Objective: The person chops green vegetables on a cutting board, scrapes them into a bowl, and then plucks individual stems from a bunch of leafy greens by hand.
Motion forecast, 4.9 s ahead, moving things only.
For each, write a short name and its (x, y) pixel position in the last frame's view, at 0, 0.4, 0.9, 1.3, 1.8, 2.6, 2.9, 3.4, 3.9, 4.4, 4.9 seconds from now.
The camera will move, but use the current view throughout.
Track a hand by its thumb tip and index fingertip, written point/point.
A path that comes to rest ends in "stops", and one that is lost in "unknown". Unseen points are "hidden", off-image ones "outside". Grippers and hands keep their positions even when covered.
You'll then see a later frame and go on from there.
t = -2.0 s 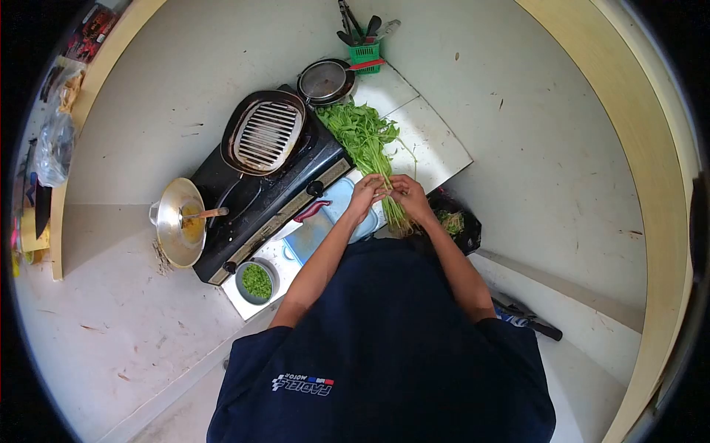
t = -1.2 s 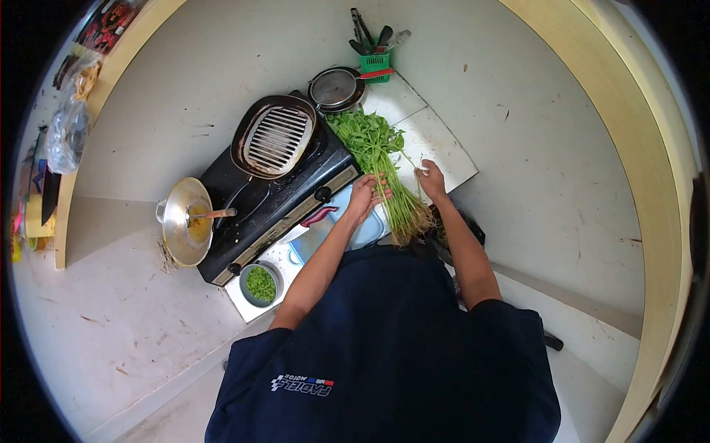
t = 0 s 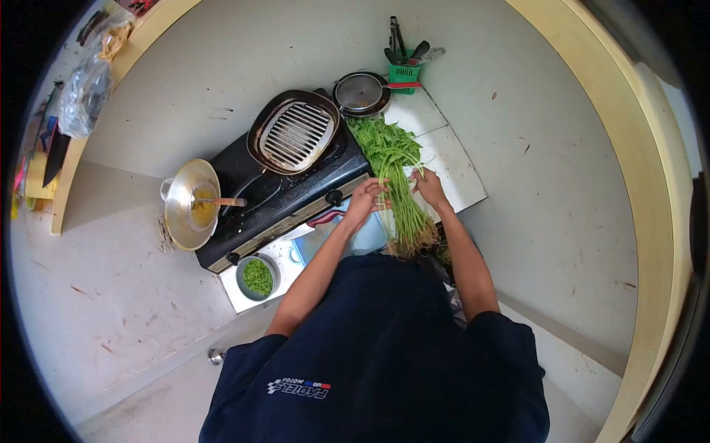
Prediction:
thin water spinach stem with few leaves: (419, 177) (457, 174) (464, 174) (405, 191) hidden hidden hidden hidden hidden hidden hidden
slender water spinach stem with small leaves: hidden hidden hidden hidden (366, 172) (355, 175) (368, 172) (374, 172) (380, 168) (350, 141) (386, 179)
long leafy water spinach stem with root: (383, 190) (362, 172) (342, 180) (346, 177) (370, 168) (361, 171) (376, 170) (385, 171) (398, 168) (455, 173) (467, 178)
left hand: (380, 186)/(387, 180) (359, 175)/(363, 170) (342, 180)/(346, 173) (344, 177)/(352, 170) (362, 175)/(373, 168) (355, 178)/(363, 178) (371, 178)/(377, 173) (380, 177)/(382, 170) (386, 174)/(388, 172) (354, 141)/(359, 138) (394, 180)/(394, 181)
right hand: (413, 169)/(412, 177) (455, 145)/(450, 155) (465, 144)/(456, 148) (395, 185)/(397, 182) (372, 173)/(369, 156) (395, 164)/(388, 161) (388, 167)/(382, 165) (392, 169)/(390, 165) (402, 169)/(403, 163) (446, 178)/(449, 173) (458, 188)/(461, 183)

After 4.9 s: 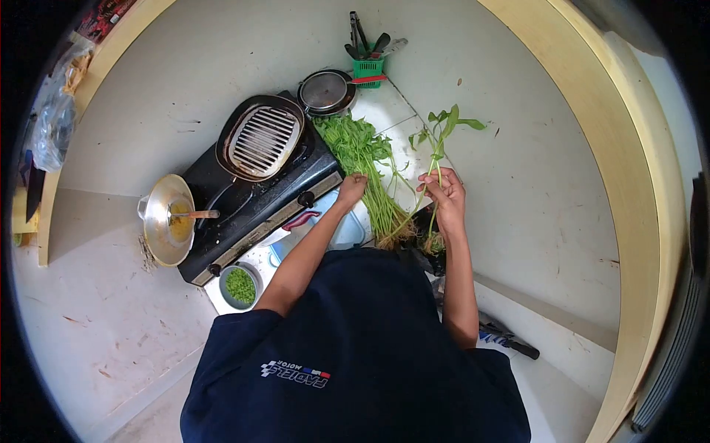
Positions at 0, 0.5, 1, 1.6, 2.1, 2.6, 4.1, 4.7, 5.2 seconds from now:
long leafy water spinach stem with root: (435, 168) (374, 178) (304, 214) (243, 249) (199, 251) (164, 273) (174, 283) (195, 264) (193, 260)
short water spinach stem: hidden (381, 176) (306, 206) (244, 235) (210, 229) (210, 239) (225, 286) stops
narrow green leaf: hidden hidden hidden hidden hidden hidden hidden (235, 251) (258, 244)
left hand: (365, 176)/(365, 177) (374, 194)/(372, 177) (314, 233)/(309, 218) (254, 265)/(258, 246) (201, 261)/(207, 245) (163, 277)/(164, 265) (171, 288)/(167, 282) (199, 275)/(197, 269) (189, 258)/(186, 248)
right hand: (427, 179)/(430, 173) (378, 182)/(376, 173) (317, 210)/(313, 205) (258, 236)/(256, 229) (230, 234)/(232, 224) (234, 247)/(236, 238) (194, 294)/(191, 289) (228, 286)/(229, 282) (247, 276)/(249, 272)

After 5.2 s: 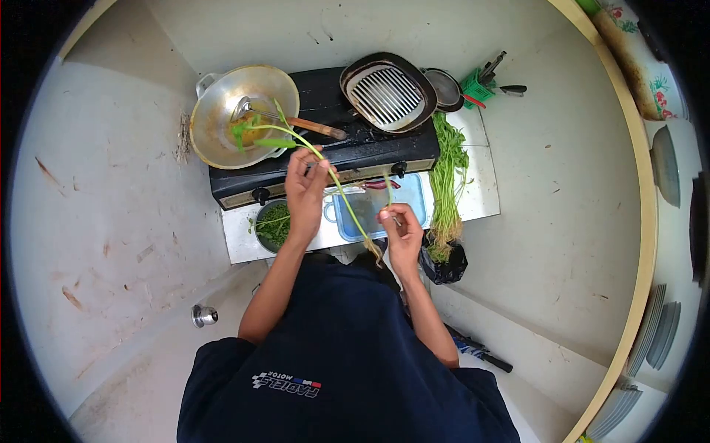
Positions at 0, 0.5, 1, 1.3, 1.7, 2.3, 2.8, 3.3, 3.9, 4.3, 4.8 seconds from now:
long leafy water spinach stem with root: (327, 168) (351, 173) (363, 179) (355, 192) (338, 203) (375, 176) (384, 159) (381, 169) (413, 182) (405, 178) (401, 195)
narrow green leaf: (388, 188) (419, 205) (416, 190) hidden hidden hidden (417, 186) (417, 186) (417, 186) (417, 186) hidden
pointed green leaf: hidden hidden hidden hidden hidden (378, 145) (409, 143) (406, 180) (436, 194) (460, 192) (419, 186)
left hand: (326, 164)/(319, 150) (356, 177)/(350, 161) (370, 186)/(361, 168) (362, 197)/(349, 182) (348, 211)/(338, 196) (381, 187)/(381, 174) (390, 185)/(390, 172) (379, 184)/(381, 182) (411, 196)/(412, 194) (406, 184)/(407, 183) (406, 204)/(402, 200)
right hand: (382, 214)/(384, 212) (426, 217)/(426, 216) (421, 203)/(423, 200) (404, 189)/(403, 180) (394, 188)/(394, 178) (423, 182)/(420, 167) (393, 172)/(392, 166) (390, 188)/(391, 183) (425, 200)/(429, 195) (448, 205)/(449, 202) (426, 201)/(428, 200)

